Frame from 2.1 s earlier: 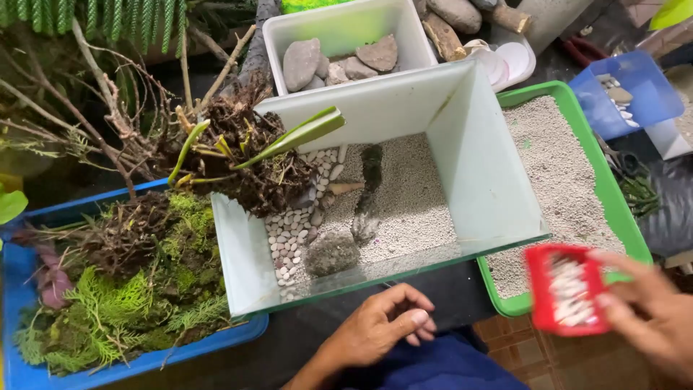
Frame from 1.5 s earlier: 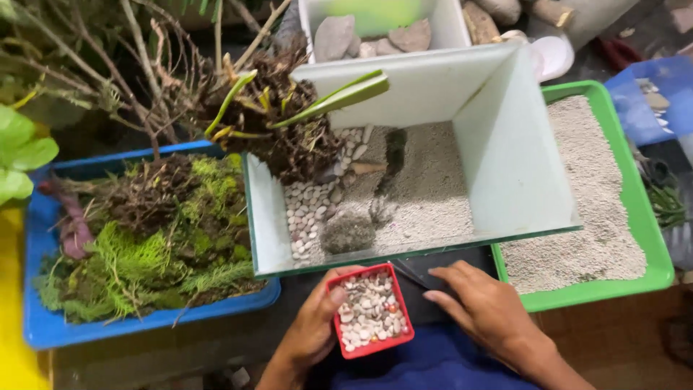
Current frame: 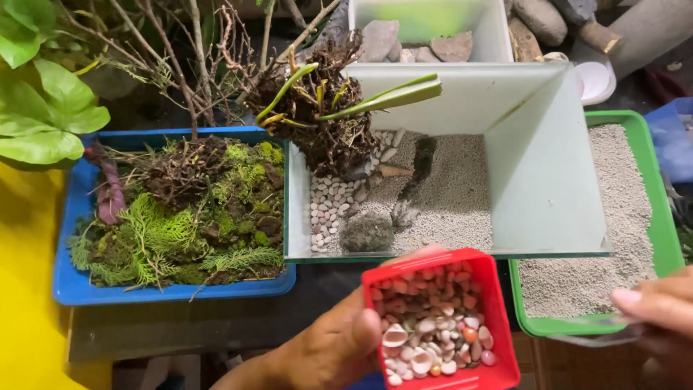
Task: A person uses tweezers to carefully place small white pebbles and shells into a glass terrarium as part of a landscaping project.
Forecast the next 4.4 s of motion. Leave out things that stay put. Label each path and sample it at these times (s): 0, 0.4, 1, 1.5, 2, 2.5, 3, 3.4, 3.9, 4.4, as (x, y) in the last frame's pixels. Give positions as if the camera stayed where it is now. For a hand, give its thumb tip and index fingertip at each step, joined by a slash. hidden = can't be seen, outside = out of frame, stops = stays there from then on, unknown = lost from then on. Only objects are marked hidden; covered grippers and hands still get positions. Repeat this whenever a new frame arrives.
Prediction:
red plastic cup of pebbles and shells: (439, 323) (437, 300) (438, 293) (439, 293) (442, 294) (438, 301) (431, 331) (433, 321) stops
metal tweezers: (590, 328) (499, 321) (474, 303) (478, 295) (474, 301) (505, 313) (480, 165) (427, 138) stops
white oval pebble: hidden (428, 296) (428, 296) (432, 290) (432, 291) (459, 304) (448, 167) (416, 162) (389, 158) (389, 158)
left hand: (372, 316)/(459, 265) (380, 290)/(429, 231) (380, 284)/(433, 231) (383, 284)/(440, 235) (383, 285)/(440, 236) (378, 296)/(443, 250) (391, 322)/(439, 290) (410, 298)/(439, 290) (415, 298)/(446, 285) (411, 296)/(437, 297)
right hand: (623, 343)/(618, 287) (537, 345)/(518, 288) (505, 330)/(506, 276) (514, 329)/(510, 270) (499, 342)/(502, 273) (553, 338)/(538, 278) (512, 169)/(507, 159) (462, 143)/(462, 143) (444, 125)/(453, 138) (458, 130)/(467, 142)

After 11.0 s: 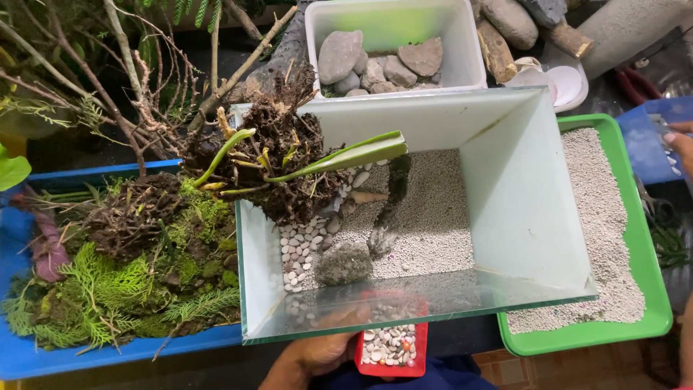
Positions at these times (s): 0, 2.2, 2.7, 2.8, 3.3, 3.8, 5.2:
left hand: (366, 309)/(382, 299) (373, 318)/(388, 303) (375, 321)/(388, 306) (375, 320)/(387, 308) (380, 316)/(399, 326) stops

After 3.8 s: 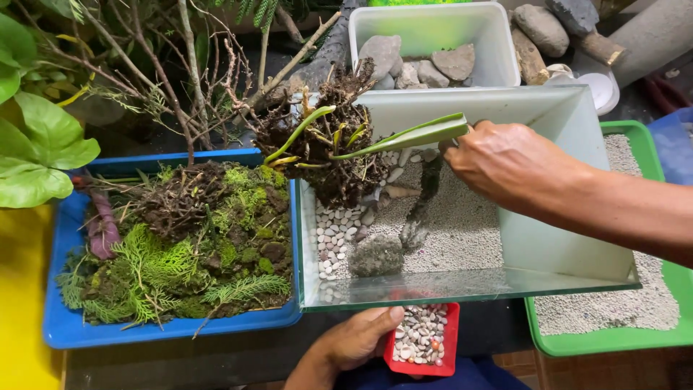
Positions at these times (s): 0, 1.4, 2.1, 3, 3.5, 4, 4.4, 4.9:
red plastic cup of pebbles and shells: (421, 337) (420, 338) (420, 338) (430, 338) (432, 332) (435, 339) stops
metal tweezers: hidden hidden hidden (654, 286) (482, 329) (479, 327) (468, 319) (464, 319)
left hand: (401, 308)/(418, 322) (400, 310)/(418, 320) (401, 311)/(418, 320) (402, 310)/(424, 307) (401, 310)/(433, 299) (399, 315)/(432, 304) (408, 323)/(439, 301) (407, 320)/(436, 306)
right hand: (468, 151)/(478, 159) (476, 146)/(484, 162) (476, 149)/(477, 163) (671, 313)/(648, 282) (517, 344)/(499, 317) (549, 352)/(500, 314) (541, 345)/(487, 309) (541, 343)/(483, 308)

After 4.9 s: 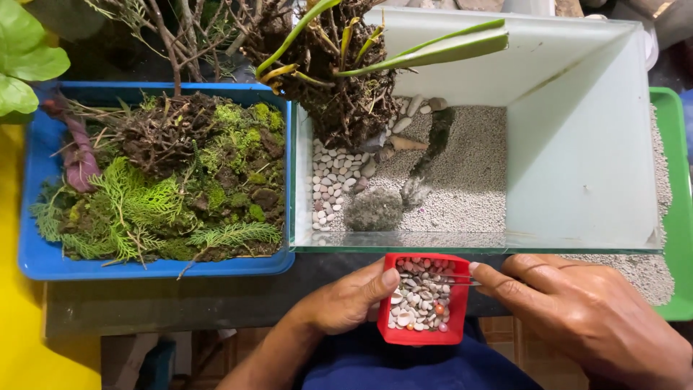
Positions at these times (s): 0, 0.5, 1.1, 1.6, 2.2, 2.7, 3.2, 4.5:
metal tweezers: (457, 280) (458, 279) (455, 282) (457, 284) (569, 267) (455, 100) hidden hidden
small pale pebble: hidden hidden hidden (437, 284) (502, 254) hidden hidden hidden
left hand: (399, 275)/(429, 265) (400, 274)/(432, 266) (401, 271)/(431, 262) (403, 271)/(432, 264) (390, 264)/(414, 258) (389, 265)/(411, 268) (389, 265)/(413, 278) (389, 268)/(408, 279)
right hand: (533, 307)/(478, 269) (518, 301)/(475, 269) (514, 297)/(477, 270) (512, 305)/(480, 278) (610, 274)/(616, 252) (490, 100)/(493, 101) (479, 82)/(489, 97) (484, 91)/(476, 102)

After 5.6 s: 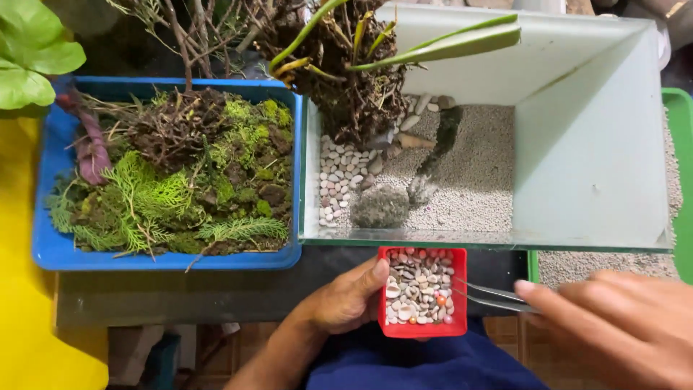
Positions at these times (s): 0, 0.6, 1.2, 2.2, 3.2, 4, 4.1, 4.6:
metal tweezers: (493, 298) (447, 274) (456, 274) (489, 301) hidden hidden hidden hidden
left hand: (387, 266)/(427, 260) (384, 274)/(432, 260) (387, 274)/(431, 262) (389, 275)/(423, 263) (388, 264)/(418, 282) stops
right hand: (560, 339)/(527, 282) (495, 303)/(471, 268) (495, 302)/(475, 268) (550, 349)/(519, 287) (477, 93)/(490, 108) (484, 98)/(482, 111) (480, 104)/(480, 116) (483, 97)/(479, 112)

